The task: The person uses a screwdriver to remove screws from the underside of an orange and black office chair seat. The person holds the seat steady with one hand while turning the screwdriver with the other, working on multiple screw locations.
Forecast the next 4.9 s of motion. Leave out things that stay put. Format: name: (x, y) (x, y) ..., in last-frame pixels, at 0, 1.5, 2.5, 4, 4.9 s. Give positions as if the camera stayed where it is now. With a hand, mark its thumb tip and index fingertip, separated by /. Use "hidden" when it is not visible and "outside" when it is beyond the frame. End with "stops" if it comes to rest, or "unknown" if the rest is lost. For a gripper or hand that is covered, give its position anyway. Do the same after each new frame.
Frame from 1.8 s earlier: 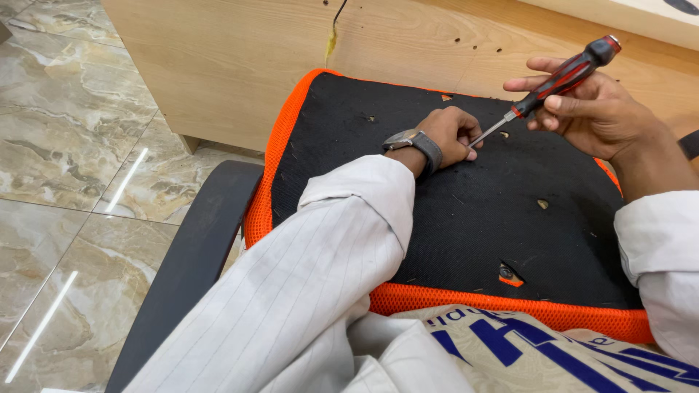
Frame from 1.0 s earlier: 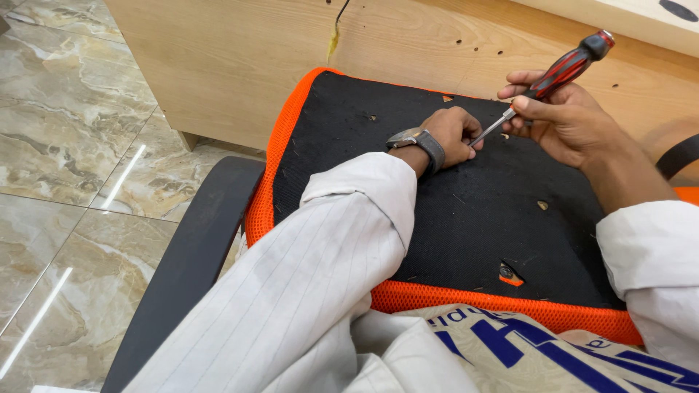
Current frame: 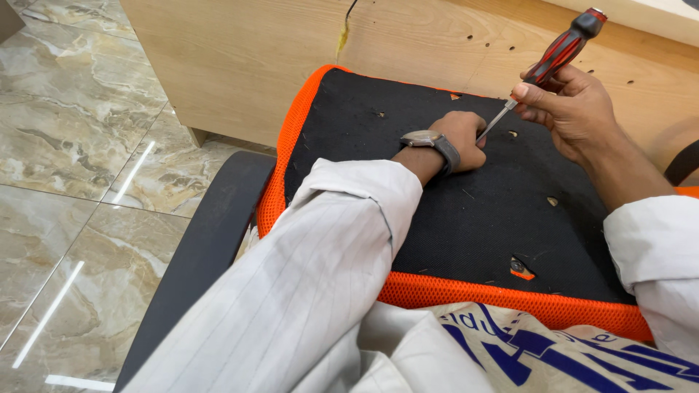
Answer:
red and black screwdriver: (540, 75) (553, 84) (555, 86) (548, 87) (549, 84)
left hand: (473, 151)/(474, 149) (484, 142)/(491, 134) (489, 147)/(490, 137) (481, 148)/(483, 141) (480, 151)/(481, 139)
right hand: (521, 90)/(527, 78) (535, 93)/(542, 80) (552, 94)/(549, 61) (546, 69)/(548, 77) (537, 100)/(532, 78)

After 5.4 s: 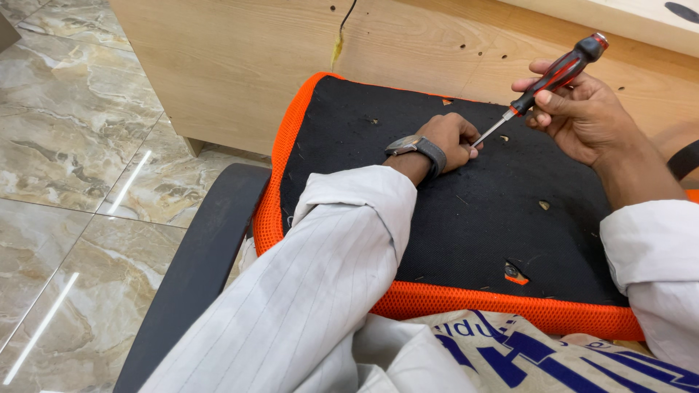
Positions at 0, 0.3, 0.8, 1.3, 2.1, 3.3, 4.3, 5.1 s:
red and black screwdriver: (540, 91) (544, 95) (550, 101) (544, 93) (541, 90) (551, 100) (549, 98) (545, 98)
right hand: (542, 94)/(539, 71) (531, 85)/(527, 80) (526, 92)/(533, 91) (534, 88)/(537, 70) (547, 92)/(543, 69) (528, 92)/(533, 96) (529, 92)/(527, 91) (528, 115)/(517, 99)

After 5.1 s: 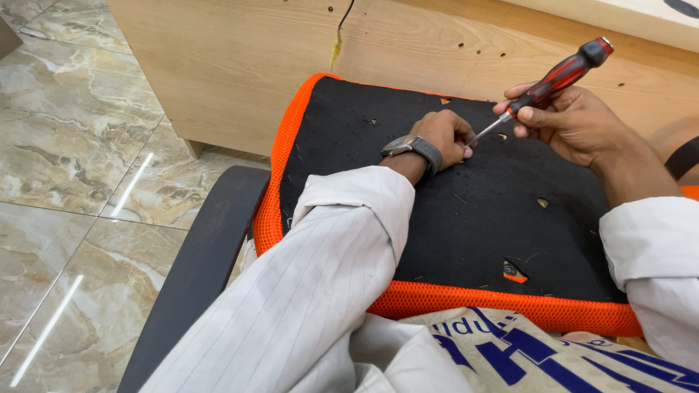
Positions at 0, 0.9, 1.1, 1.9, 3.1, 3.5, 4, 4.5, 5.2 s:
right hand: (524, 111)/(512, 95) (503, 100)/(502, 106) (523, 115)/(505, 92) (513, 116)/(494, 99) (508, 98)/(506, 104) (519, 107)/(508, 87) (531, 118)/(516, 91) (514, 115)/(516, 98) (525, 114)/(510, 92)

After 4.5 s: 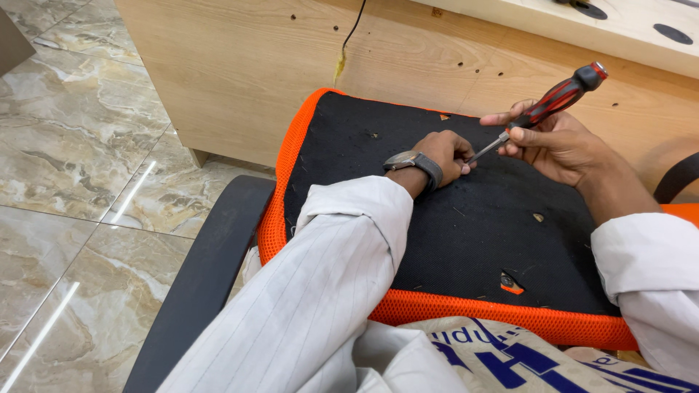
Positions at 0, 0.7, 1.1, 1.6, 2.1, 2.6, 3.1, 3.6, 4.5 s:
right hand: (514, 133)/(515, 117) (524, 133)/(510, 111) (505, 124)/(502, 121) (502, 119)/(501, 119) (505, 116)/(504, 117) (506, 116)/(502, 114) (504, 116)/(503, 113) (509, 114)/(505, 109) (507, 116)/(504, 106)

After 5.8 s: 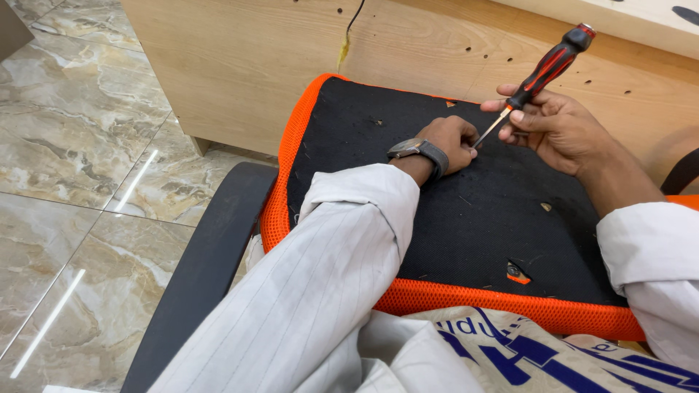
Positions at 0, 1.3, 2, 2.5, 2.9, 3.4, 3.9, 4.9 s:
red and black screwdriver: (532, 87) (537, 90) (541, 95) (544, 97) (541, 95) (542, 95) (540, 95) (536, 96)
right hand: (518, 114)/(505, 93) (513, 108)/(509, 100) (516, 106)/(512, 103) (514, 113)/(513, 107) (515, 115)/(509, 106) (516, 118)/(516, 105) stops

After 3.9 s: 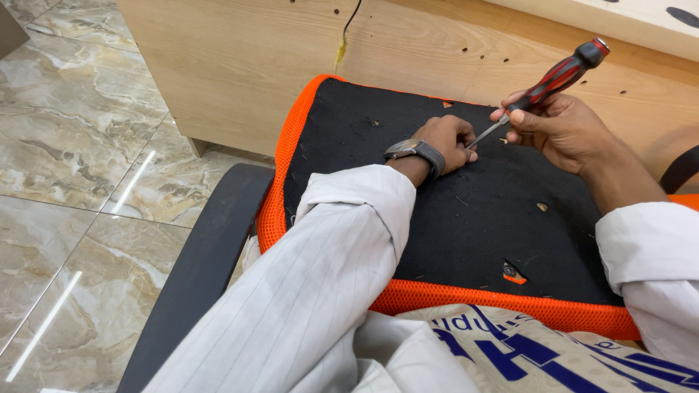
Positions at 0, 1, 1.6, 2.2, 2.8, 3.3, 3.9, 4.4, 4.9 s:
right hand: (514, 113)/(508, 106) (514, 108)/(512, 102) (523, 113)/(511, 93) (513, 106)/(510, 105) (512, 105)/(513, 102) (518, 102)/(519, 94) (512, 104)/(510, 101) (511, 105)/(513, 105) (513, 104)/(516, 98)

